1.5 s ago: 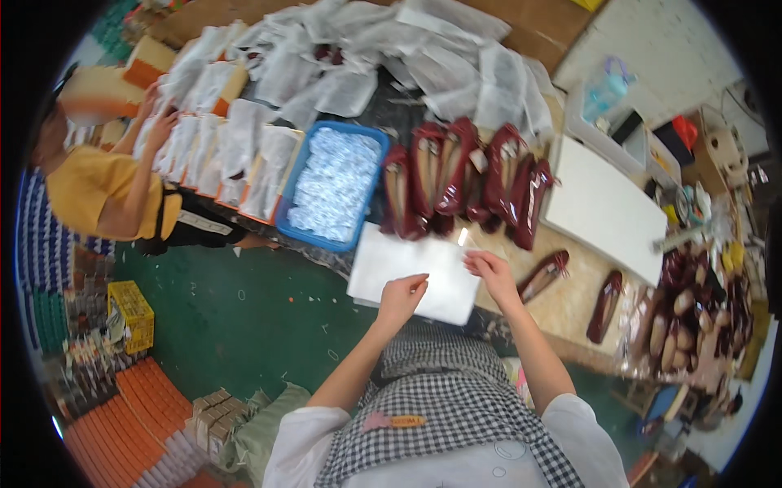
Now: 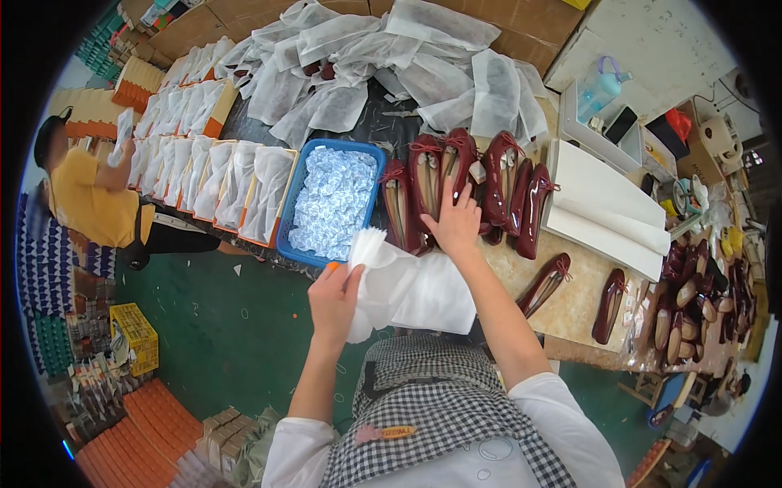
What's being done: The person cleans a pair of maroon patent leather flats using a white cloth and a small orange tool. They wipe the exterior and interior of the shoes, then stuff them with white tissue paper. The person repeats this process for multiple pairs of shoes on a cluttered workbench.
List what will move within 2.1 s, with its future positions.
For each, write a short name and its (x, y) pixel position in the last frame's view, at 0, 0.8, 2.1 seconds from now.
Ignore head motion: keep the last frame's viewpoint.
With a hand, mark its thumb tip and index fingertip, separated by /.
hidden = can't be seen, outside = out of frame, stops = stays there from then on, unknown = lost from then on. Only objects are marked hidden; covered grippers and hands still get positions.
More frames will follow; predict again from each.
white non-woven shoe bag: (381, 283) (313, 284) (372, 286)
left hand: (357, 270)/(348, 278) (292, 268)/(302, 276) (351, 261)/(352, 271)
right hand: (423, 216)/(450, 181) (315, 266)/(317, 251) (460, 229)/(467, 209)

